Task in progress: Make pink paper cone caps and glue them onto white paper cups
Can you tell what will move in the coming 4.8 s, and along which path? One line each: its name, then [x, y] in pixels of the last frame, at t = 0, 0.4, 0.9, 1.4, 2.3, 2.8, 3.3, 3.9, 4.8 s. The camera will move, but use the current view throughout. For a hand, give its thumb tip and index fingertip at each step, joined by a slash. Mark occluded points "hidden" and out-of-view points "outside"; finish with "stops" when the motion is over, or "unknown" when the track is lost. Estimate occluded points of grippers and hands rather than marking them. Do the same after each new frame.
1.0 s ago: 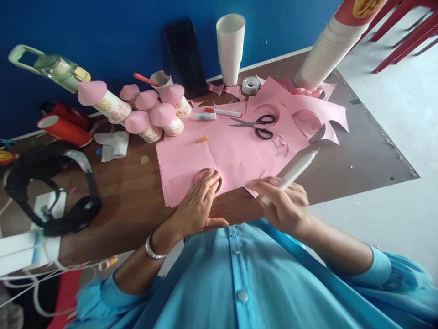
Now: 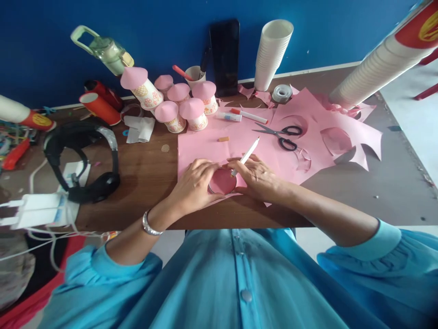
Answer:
white pen: [246, 155] [276, 153] [227, 231] [202, 196] [205, 202] [207, 206] [219, 210] [236, 210] [248, 138]
left hand: [229, 195]/[224, 165] [225, 193]/[221, 175] [226, 189]/[225, 172] [223, 188]/[225, 174] [223, 187]/[225, 175] [224, 186]/[226, 174] [223, 188]/[224, 173] [224, 188]/[225, 173] [221, 187]/[222, 168]
right hand: [229, 188]/[224, 167] [250, 174]/[240, 168] [232, 254]/[222, 255] [199, 211]/[199, 209] [196, 203]/[197, 206] [207, 221]/[207, 224] [222, 224]/[222, 231] [239, 225]/[239, 229] [250, 145]/[242, 140]

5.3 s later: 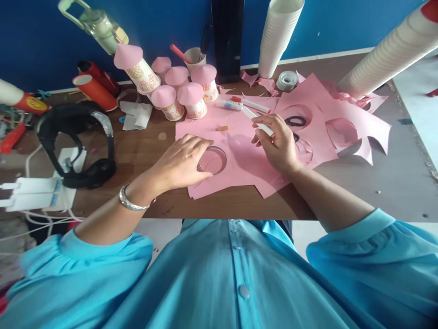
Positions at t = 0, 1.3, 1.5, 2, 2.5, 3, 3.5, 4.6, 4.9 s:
red and white tape ring: [212, 160] [204, 153] [204, 153] [204, 153] [204, 153] [205, 151] [159, 136] [132, 138] [132, 138]
white pen: [257, 122] [245, 101] [245, 101] [245, 102] [247, 112] [253, 108] [261, 116] stops
orange pen cap: [222, 128] [222, 127] [223, 128] [225, 121] [231, 131] [241, 112] stops
left hand: [209, 171]/[215, 145] [219, 126]/[219, 123] [223, 130]/[222, 125] [226, 123]/[224, 117] [232, 132]/[233, 128] [212, 156]/[221, 134] [167, 144]/[163, 127] [199, 166]/[198, 164] [201, 170]/[200, 165]
right hand: [258, 130]/[251, 122] [259, 121]/[256, 121] [259, 121]/[256, 121] [260, 122]/[257, 124] [256, 124]/[254, 132] [271, 123]/[258, 116] [256, 134]/[249, 130] [288, 126]/[284, 121] [293, 126]/[288, 122]

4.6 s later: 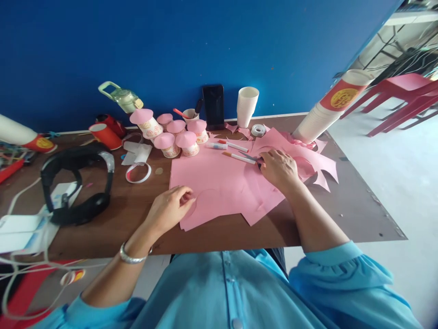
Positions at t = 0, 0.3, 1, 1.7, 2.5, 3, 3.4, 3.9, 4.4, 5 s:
black-handled scissors: [259, 160] [261, 161] [264, 152] [249, 171] [226, 234] [220, 267] [285, 209] [244, 223] [239, 211] [237, 206]
pink paper sheet with traced circle: [214, 186] [214, 186] [212, 183] [214, 183] [203, 190] [204, 204] [194, 189] [182, 169] stops
left hand: [192, 198]/[191, 196] [193, 201]/[193, 197] [198, 220]/[199, 209] [188, 204]/[195, 204] [183, 201]/[214, 218] [198, 206]/[204, 214] unknown
right hand: [264, 162]/[261, 158] [268, 163]/[264, 159] [272, 160]/[265, 151] [242, 170]/[247, 156] [242, 212]/[227, 213] [229, 243]/[226, 245] [269, 219]/[275, 197] [239, 240]/[228, 225] [234, 223]/[225, 214] [233, 220]/[230, 223]

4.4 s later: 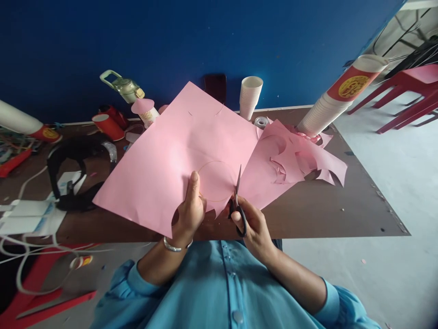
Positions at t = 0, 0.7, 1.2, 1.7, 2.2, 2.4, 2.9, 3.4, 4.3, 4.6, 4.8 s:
black-handled scissors: [236, 197] [236, 195] [236, 195] [237, 198] [237, 201] [237, 201] [237, 201] [238, 184] [235, 165] stops
pink paper sheet with traced circle: [183, 158] [184, 159] [183, 159] [183, 159] [175, 160] [176, 160] [179, 155] [184, 137] [183, 126] stops
left hand: [195, 190]/[190, 170] [198, 191]/[193, 174] [197, 191]/[191, 172] [194, 188]/[194, 171] [193, 187]/[192, 171] [193, 187]/[190, 170] [189, 181]/[192, 165] [185, 166]/[189, 150] [187, 158]/[190, 139] [188, 159]/[193, 139] [189, 160]/[194, 141]
right hand: [232, 212]/[224, 204] [231, 209]/[229, 213] [231, 207]/[225, 206] [232, 210]/[227, 212] [234, 212]/[226, 209] [233, 212]/[228, 214] [233, 211]/[233, 218] [235, 192]/[227, 191] [232, 172]/[226, 174] stops

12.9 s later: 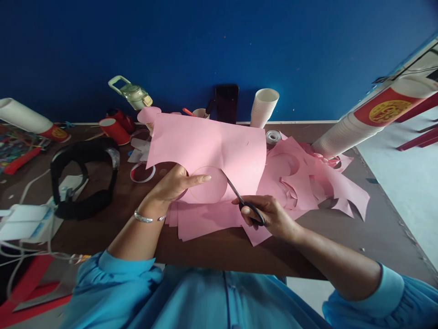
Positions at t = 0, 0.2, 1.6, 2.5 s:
black-handled scissors: [240, 199] [242, 197] [238, 191] [240, 188]
pink paper sheet with traced circle: [207, 153] [211, 158] hidden [239, 163]
left hand: [211, 180]/[179, 182] [214, 180]/[204, 176] unknown
right hand: [241, 207]/[232, 205] [242, 203]/[232, 202] [237, 197]/[231, 196] [241, 193]/[233, 197]

